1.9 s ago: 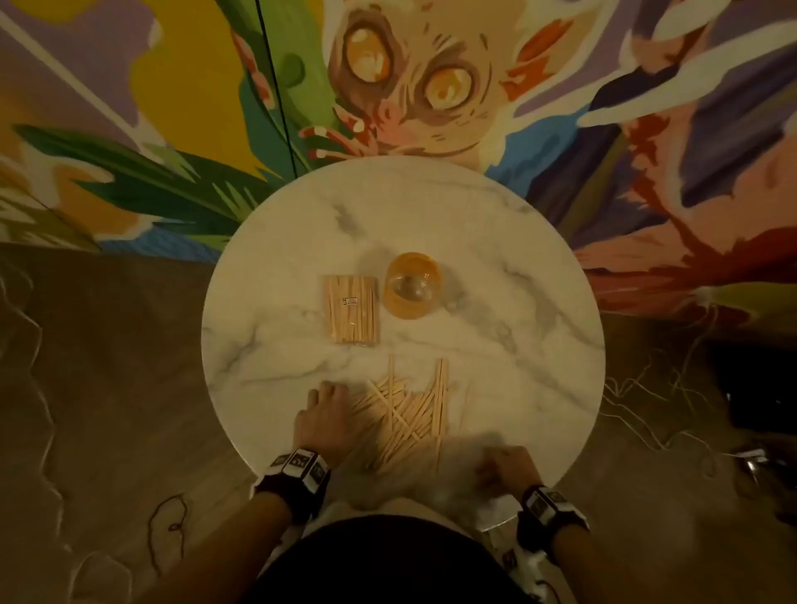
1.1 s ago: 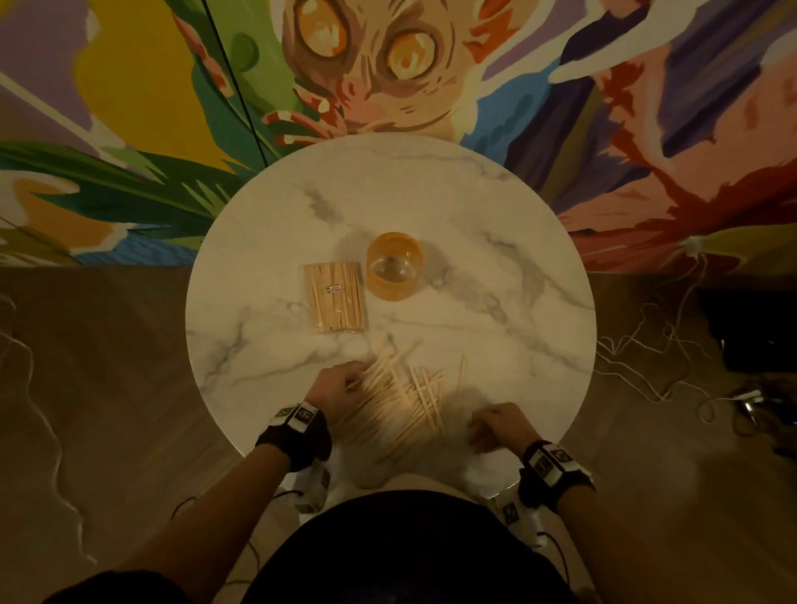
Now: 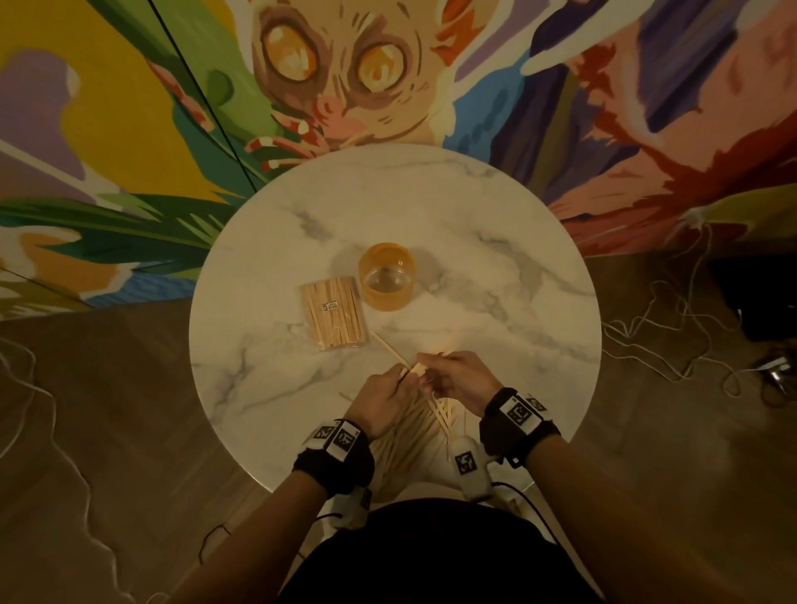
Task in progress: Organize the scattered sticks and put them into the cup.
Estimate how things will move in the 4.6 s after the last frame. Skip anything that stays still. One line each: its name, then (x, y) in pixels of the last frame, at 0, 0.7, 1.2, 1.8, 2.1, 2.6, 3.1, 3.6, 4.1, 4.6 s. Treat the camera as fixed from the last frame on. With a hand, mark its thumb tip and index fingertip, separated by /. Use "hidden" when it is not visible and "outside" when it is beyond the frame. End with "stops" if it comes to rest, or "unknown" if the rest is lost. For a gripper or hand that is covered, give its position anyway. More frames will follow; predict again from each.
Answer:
bunch of wooden sticks: (408, 377) (357, 371) (354, 376) (389, 356) (391, 374) (402, 414) (402, 405) (402, 396) (398, 389) (401, 335)
left hand: (414, 374)/(410, 388) (341, 322)/(354, 331) (335, 329)/(349, 336) (404, 342)/(397, 374) (404, 368)/(398, 394) (417, 425)/(409, 373) (424, 420)/(424, 350) (386, 415)/(382, 401) (384, 365)/(394, 383) (365, 332)/(372, 332)
right hand: (417, 356)/(416, 372) (385, 414)/(379, 396) (396, 427)/(397, 433) (393, 395)/(394, 401) (438, 363)/(430, 366) (402, 411)/(399, 412) (417, 421)/(406, 420) (438, 389)/(435, 386) (407, 385)/(404, 385) (416, 324)/(415, 328)

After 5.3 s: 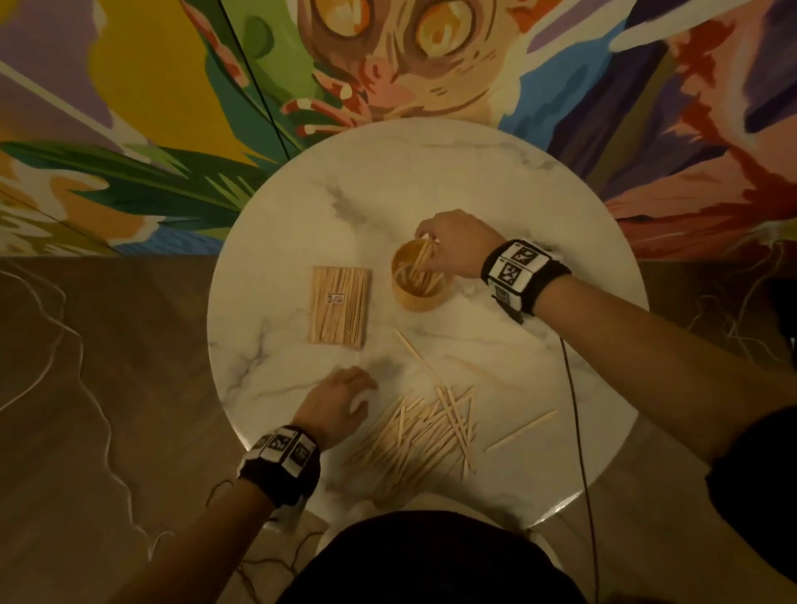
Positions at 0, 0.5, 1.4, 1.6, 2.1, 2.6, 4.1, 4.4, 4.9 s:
bunch of wooden sticks: (413, 438) (413, 438) (445, 445) (431, 447) (444, 445) (457, 424) (448, 392) (450, 388) (457, 388)
left hand: (367, 405)/(378, 386) (365, 520)/(376, 449) (418, 447)/(410, 396) (368, 503)/(368, 468) (410, 492)/(405, 424) (460, 471)/(444, 402) (418, 396)/(431, 381) (411, 386)/(429, 382) (434, 386)/(432, 381)
right hand: (418, 267)/(419, 239) (468, 255)/(470, 234) (501, 498)/(498, 497) (497, 515)/(498, 520) (497, 513)/(497, 511) (472, 467)/(459, 451) (508, 437)/(499, 445) (505, 382)/(503, 377) (507, 350)/(500, 354)

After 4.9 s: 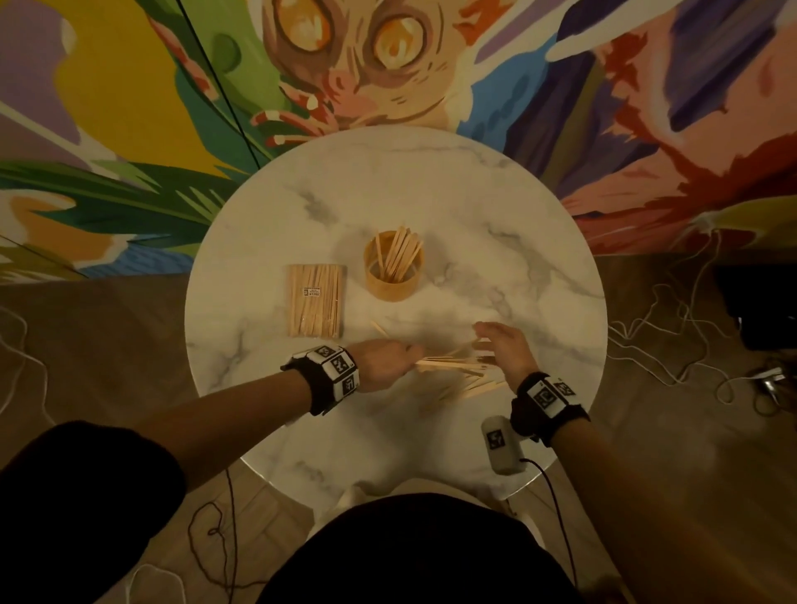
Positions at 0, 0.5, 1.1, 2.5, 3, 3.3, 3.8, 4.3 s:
bunch of wooden sticks: (432, 364) (429, 358) (427, 371) (397, 324) (428, 384) (420, 393) (411, 399) (414, 400)
left hand: (411, 366)/(409, 362) (407, 379)/(421, 380) (433, 393)/(430, 389) (427, 313)/(415, 327) (431, 397)/(429, 405) (431, 396)/(432, 387) (418, 399)/(401, 411) (419, 407)/(414, 349)
right hand: (476, 326)/(470, 332) (475, 343)/(471, 341) (438, 346)/(433, 356) (415, 360)/(394, 366) (440, 327)/(427, 351) (408, 367)/(407, 367) (418, 387)/(425, 400) (410, 391)/(409, 390)

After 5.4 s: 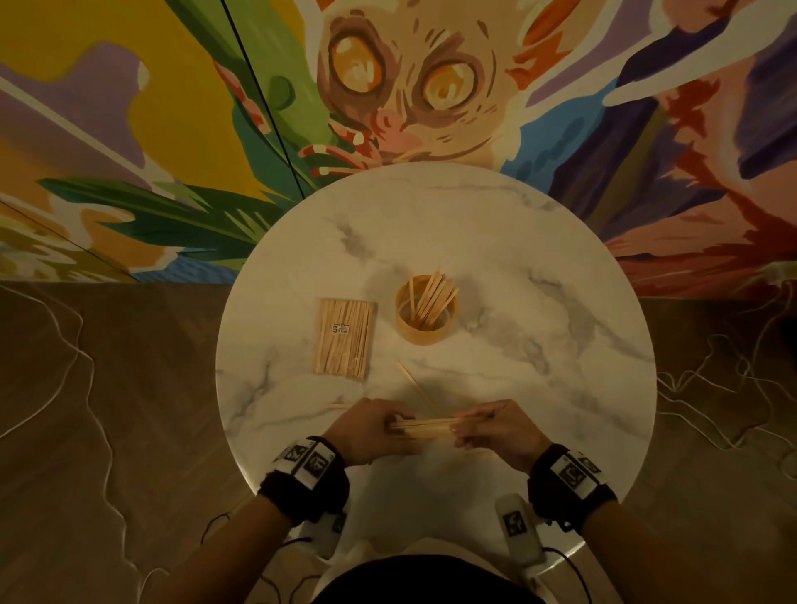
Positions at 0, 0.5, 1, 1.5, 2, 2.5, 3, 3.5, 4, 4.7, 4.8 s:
bunch of wooden sticks: (426, 428) (430, 404) (463, 276) (429, 299) stops
small bunch of wooden sticks: (487, 450) (487, 450) (487, 450) (487, 450) (473, 439) (447, 452) (427, 454) (419, 461) (427, 441) (443, 405) (437, 418)
left hand: (423, 446)/(417, 428) (421, 375)/(423, 396) (355, 373)/(358, 371) (359, 421)/(361, 422) (443, 428)/(431, 382) (420, 452)/(422, 446) (411, 468)/(413, 459) (401, 464)/(403, 467) (386, 474)/(399, 469) (430, 412)/(431, 420) (429, 422)/(430, 430)
right hand: (454, 430)/(450, 420) (437, 390)/(433, 389) (471, 258)/(474, 257) (426, 292)/(426, 262) (507, 477)/(512, 411) (458, 451)/(453, 425) (426, 453)/(436, 444) (486, 460)/(478, 443) (518, 490)/(518, 491) (440, 441)/(443, 434) (432, 454)/(437, 448)

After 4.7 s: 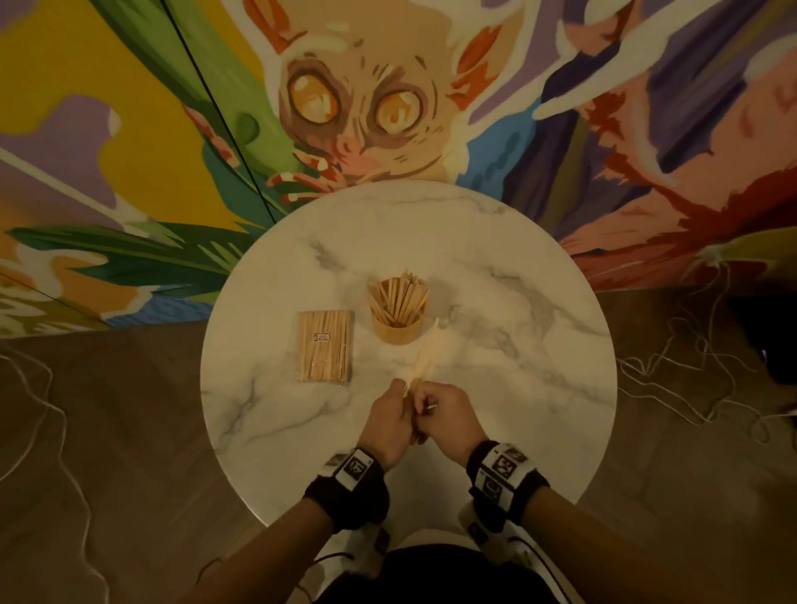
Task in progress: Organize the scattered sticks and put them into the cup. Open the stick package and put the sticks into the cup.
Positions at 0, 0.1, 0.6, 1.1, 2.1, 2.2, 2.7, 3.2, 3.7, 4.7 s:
small bunch of wooden sticks: (417, 377) (413, 390) (423, 453) (425, 442) (387, 408) (391, 413) (379, 425) (407, 425) (404, 375) hidden
clear plastic package of sticks: (325, 346) (325, 346) (325, 346) (325, 346) (325, 346) (325, 346) (325, 346) (325, 346) (325, 346) (379, 430)
left hand: (410, 398)/(412, 405) (410, 407)/(412, 414) (415, 462)/(413, 470) (424, 450)/(406, 450) (380, 387)/(379, 410) (382, 399)/(383, 413) (344, 399)/(355, 421) (406, 421)/(406, 423) (408, 373)/(403, 387) (371, 407)/(367, 404)
right hand: (422, 423)/(424, 414) (416, 436)/(419, 427) (430, 417)/(433, 445) (430, 419)/(428, 417) (387, 393)/(382, 404) (379, 416)/(375, 422) (407, 421)/(411, 417) (412, 409)/(409, 410) (414, 373)/(415, 373) (385, 391)/(377, 367)

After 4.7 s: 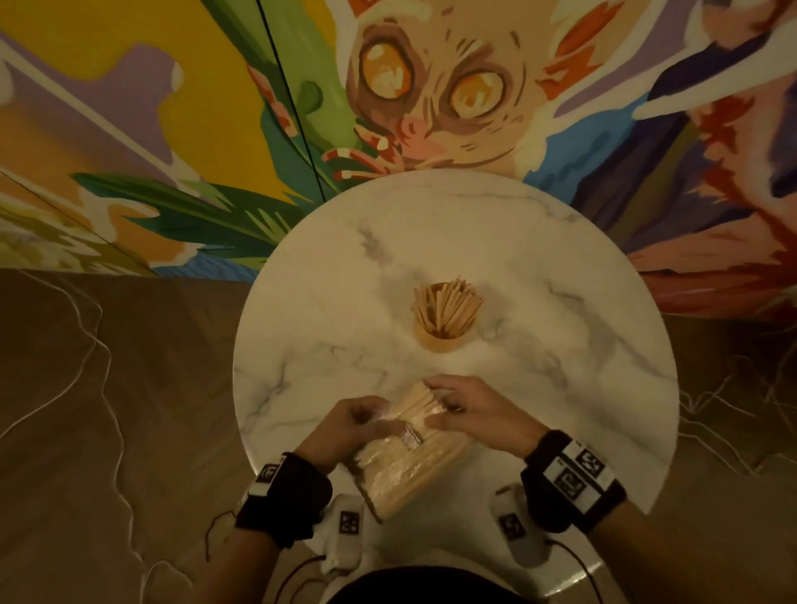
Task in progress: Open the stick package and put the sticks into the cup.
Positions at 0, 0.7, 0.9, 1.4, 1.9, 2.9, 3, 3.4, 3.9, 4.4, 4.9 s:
clear plastic package of sticks: (407, 448) (379, 419) (362, 427) (365, 427) (362, 429) (365, 433) (363, 432) (367, 440) (387, 439) (426, 450) (426, 447)
left hand: (404, 429)/(399, 420) (359, 385)/(351, 392) (338, 396)/(337, 397) (339, 403)/(338, 404) (336, 405)/(335, 408) (324, 396)/(327, 413) (320, 397)/(324, 413) (327, 398)/(328, 417) (345, 396)/(349, 413) (390, 414)/(396, 424) (398, 417)/(405, 411)
right hand: (423, 417)/(416, 384) (482, 429)/(497, 429) (496, 434)/(507, 457) (517, 403)/(504, 423) (514, 420)/(518, 443) (454, 446)/(430, 430) (447, 476)/(437, 417) (447, 452)/(431, 410) (465, 447)/(452, 418) (479, 452)/(459, 449) (472, 433)/(465, 425)

